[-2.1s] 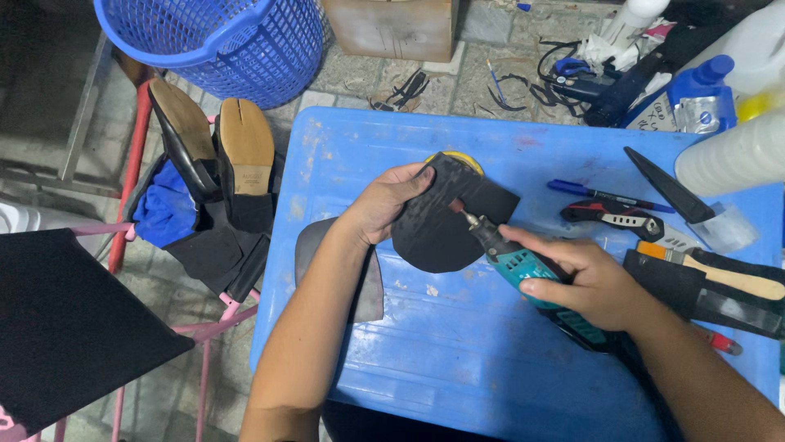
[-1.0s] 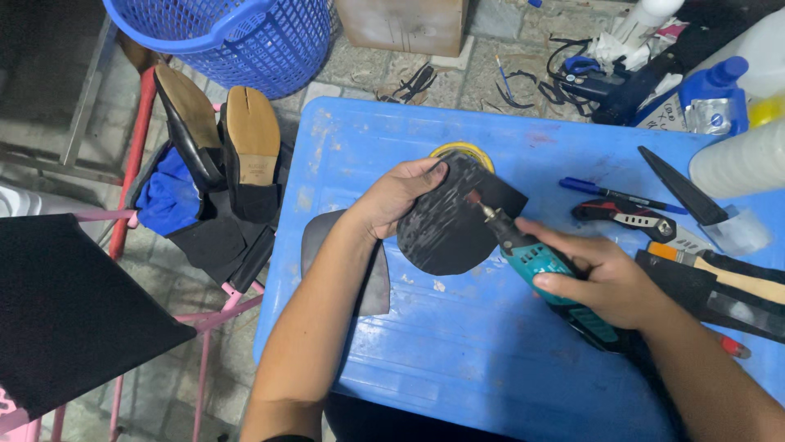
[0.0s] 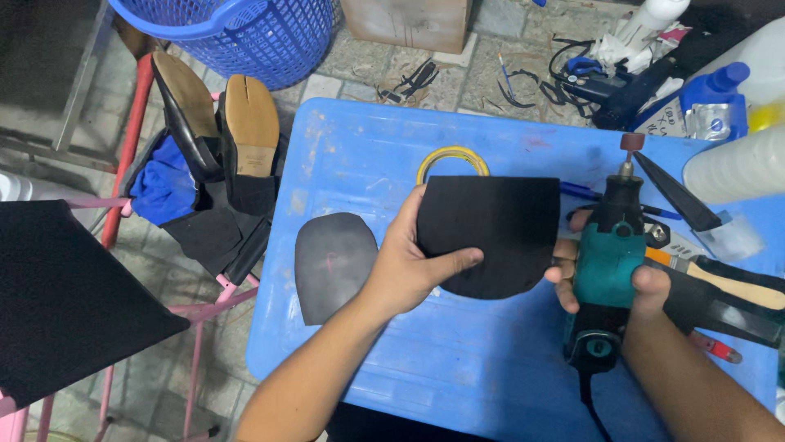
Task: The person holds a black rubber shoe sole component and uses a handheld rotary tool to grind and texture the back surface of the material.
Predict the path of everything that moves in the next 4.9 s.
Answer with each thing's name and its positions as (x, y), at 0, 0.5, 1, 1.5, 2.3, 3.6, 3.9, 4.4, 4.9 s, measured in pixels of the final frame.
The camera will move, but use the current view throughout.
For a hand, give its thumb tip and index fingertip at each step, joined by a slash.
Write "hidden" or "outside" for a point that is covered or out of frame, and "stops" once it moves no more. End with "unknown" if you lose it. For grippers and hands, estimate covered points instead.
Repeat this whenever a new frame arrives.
black rubber sole piece: (489, 233) (484, 259) (475, 258) (484, 189) (472, 189) (482, 183) (482, 182) (478, 177) (484, 180)
teal and black rotary tool: (608, 266) (605, 271) (597, 272) (599, 251) (573, 260) (516, 279) (518, 281) (496, 289) (504, 284)
left hand: (480, 256)/(461, 191) (469, 256)/(475, 228) (425, 248)/(479, 231) (451, 211)/(460, 187) (451, 225)/(438, 161) (407, 192)/(448, 180) (402, 190)/(446, 179) (404, 188)/(443, 178) (404, 184)/(453, 172)
right hand: (644, 274)/(580, 227) (640, 275)/(570, 223) (629, 283)/(557, 231) (619, 249)/(569, 202) (595, 258)/(545, 220) (516, 282)/(507, 218) (515, 284)/(507, 221) (489, 297)/(479, 233) (497, 291)/(487, 229)

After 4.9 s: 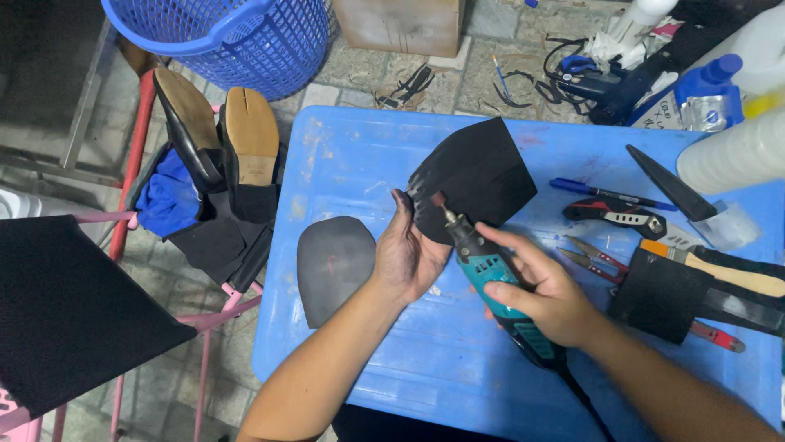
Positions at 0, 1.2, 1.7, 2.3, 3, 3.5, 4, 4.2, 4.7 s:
black rubber sole piece: (472, 180) (478, 201) (484, 209) (461, 184) (463, 182) (458, 181) (457, 180) (457, 185) (450, 176)
teal and black rotary tool: (497, 282) (497, 278) (502, 283) (514, 276) (498, 285) (494, 285) (488, 289) (520, 273) (504, 287)
left hand: (395, 187)/(442, 174) (389, 197)/(460, 182) (388, 198)/(464, 189) (391, 192)/(440, 182) (387, 186)/(435, 183) (384, 188)/(434, 177) (383, 189)/(433, 192) (383, 194)/(436, 183) (372, 185)/(426, 173)
right hand: (489, 289)/(478, 228) (492, 284)/(481, 225) (499, 290)/(484, 229) (508, 280)/(499, 217) (490, 295)/(478, 232) (487, 296)/(475, 233) (481, 302)/(468, 239) (514, 281)/(508, 216) (496, 297)/(486, 235)

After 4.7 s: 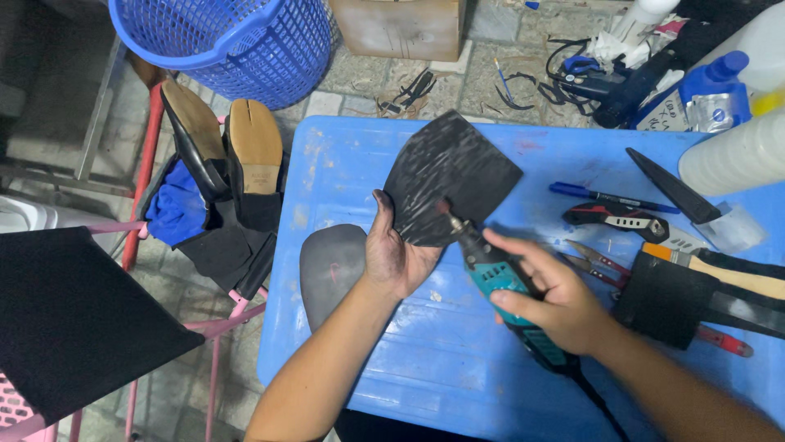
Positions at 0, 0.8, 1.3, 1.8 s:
black rubber sole piece: (450, 179) (434, 176) (437, 171) (437, 167)
teal and black rotary tool: (507, 290) (545, 269) (541, 272) (521, 297)
left hand: (373, 190)/(426, 177) (356, 186)/(419, 168) (406, 196)/(417, 174) (399, 189)/(423, 170)
right hand: (498, 301)/(487, 237) (542, 278)/(537, 211) (533, 284)/(524, 220) (511, 316)/(493, 256)

